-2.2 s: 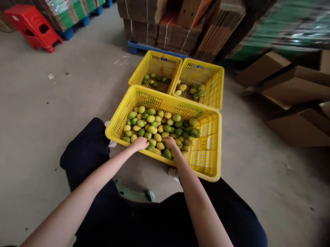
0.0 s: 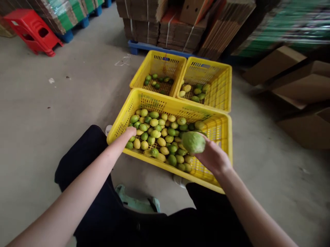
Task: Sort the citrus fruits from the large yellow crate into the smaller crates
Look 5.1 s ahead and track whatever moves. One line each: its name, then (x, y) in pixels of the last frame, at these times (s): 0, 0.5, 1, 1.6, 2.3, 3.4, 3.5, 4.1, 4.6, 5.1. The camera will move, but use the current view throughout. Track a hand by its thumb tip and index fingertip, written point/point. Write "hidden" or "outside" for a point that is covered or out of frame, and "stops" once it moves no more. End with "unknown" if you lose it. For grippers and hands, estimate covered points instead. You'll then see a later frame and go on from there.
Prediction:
large bumpy green citrus: (193, 142) (206, 158) (192, 148) (192, 150) (191, 153) (183, 151) stops
smooth green citrus: hidden hidden hidden (169, 137) (168, 141) (164, 137) (162, 136) (165, 138) (164, 135) (162, 134)
right hand: (201, 138)/(190, 136) (210, 144)/(199, 143) (198, 139)/(191, 137) (203, 145)/(184, 144) (182, 153)/(196, 140) (168, 156)/(182, 137) (166, 157)/(179, 137) (186, 139)/(173, 140) (193, 142)/(174, 146) (191, 154)/(174, 148)

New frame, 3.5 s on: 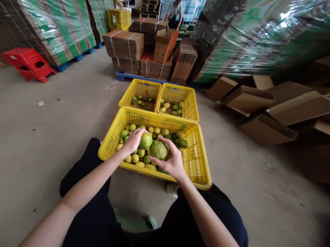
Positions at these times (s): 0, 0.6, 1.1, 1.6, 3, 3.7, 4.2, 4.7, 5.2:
large bumpy green citrus: (159, 150) (161, 151) (163, 150) (160, 148) (169, 147) (165, 147) (163, 146) (166, 147) (164, 144)
smooth green citrus: (145, 140) (148, 141) (148, 140) (146, 138) (153, 138) (152, 138) (149, 136) (152, 141) (146, 137)
left hand: (145, 126)/(146, 136) (151, 129)/(150, 146) (149, 129)/(147, 146) (147, 125)/(145, 144) (153, 150)/(155, 131) (157, 146)/(160, 132) (150, 127)/(153, 132) (149, 131)/(154, 136) (144, 128)/(147, 129)
right hand: (150, 156)/(157, 138) (162, 139)/(155, 143) (167, 140)/(156, 147) (165, 149)/(155, 147) (161, 149)/(172, 137) (157, 149)/(166, 135) (153, 149)/(166, 136) (167, 138)/(165, 139) (171, 138)/(165, 138)

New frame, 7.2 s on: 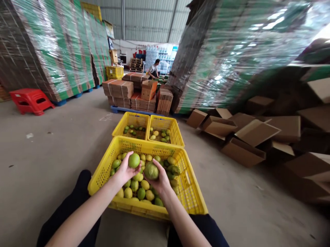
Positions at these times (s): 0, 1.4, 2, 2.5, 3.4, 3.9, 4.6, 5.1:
large bumpy green citrus: (151, 172) (154, 169) stops
left hand: (134, 153)/(137, 157) (135, 155)/(138, 154) (133, 154)/(136, 151) (132, 152)/(138, 153) (129, 152)/(133, 152) (129, 153)/(135, 153) (133, 150)/(135, 151) (132, 155)/(137, 153)
right hand: (151, 159)/(152, 162) (158, 160)/(158, 162) (158, 158)/(158, 159) (157, 158)/(157, 160) (159, 158)/(159, 159) (160, 161)/(159, 161) stops

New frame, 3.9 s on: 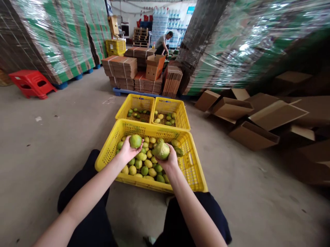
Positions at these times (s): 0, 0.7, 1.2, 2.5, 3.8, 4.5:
smooth green citrus: (136, 141) (138, 141) (138, 142) (140, 141) (149, 141) (141, 142)
left hand: (132, 136)/(139, 136) (137, 133)/(138, 134) (136, 138)/(141, 136) (137, 137)/(147, 141) (154, 150)/(151, 136) (137, 135)/(147, 135)
right hand: (164, 144)/(163, 143) (162, 142)/(164, 143) (164, 144)/(162, 144) (163, 142)/(161, 142) (157, 147)/(166, 140) (165, 138)/(160, 140)

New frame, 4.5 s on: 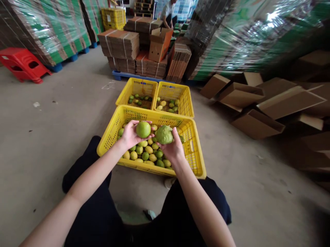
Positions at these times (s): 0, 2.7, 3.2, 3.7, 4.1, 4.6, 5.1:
yellow lemon: hidden hidden hidden (140, 140) (130, 146) (131, 148) (128, 144)
left hand: (140, 122)/(150, 122) (140, 153)/(139, 157) (142, 155)/(141, 159) (132, 141)/(135, 143) (128, 140)/(131, 141) (128, 143)/(131, 143) (124, 143)/(131, 142)
right hand: (170, 124)/(164, 127) (164, 140)/(165, 141) (143, 149)/(146, 145) (138, 144)/(141, 141) (147, 137)/(147, 137) (140, 153)/(137, 149) (142, 146)/(145, 141)

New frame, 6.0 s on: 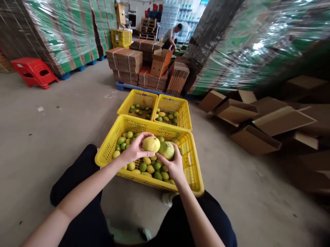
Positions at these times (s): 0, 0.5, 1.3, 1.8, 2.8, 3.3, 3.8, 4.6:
yellow lemon: (151, 144) (146, 149) (143, 150) (142, 151) (146, 145) (146, 144) (142, 151) (134, 147)
large yellow-green citrus: (166, 150) (161, 152) (158, 157) (155, 159) (162, 148) (162, 149) (157, 159) (158, 159)
left hand: (155, 154)/(153, 137) (147, 157)/(154, 145) (145, 143)/(147, 148) (144, 139)/(143, 156) (149, 154)/(147, 140) (148, 152)/(143, 137) (144, 138)/(144, 153) (132, 138)/(137, 138)
right hand: (156, 153)/(166, 145) (156, 155)/(160, 143) (154, 150)/(156, 149) (155, 147)/(151, 153) (157, 152)/(164, 140) (155, 153)/(164, 141) (158, 146)/(150, 155) (160, 146)/(159, 148)

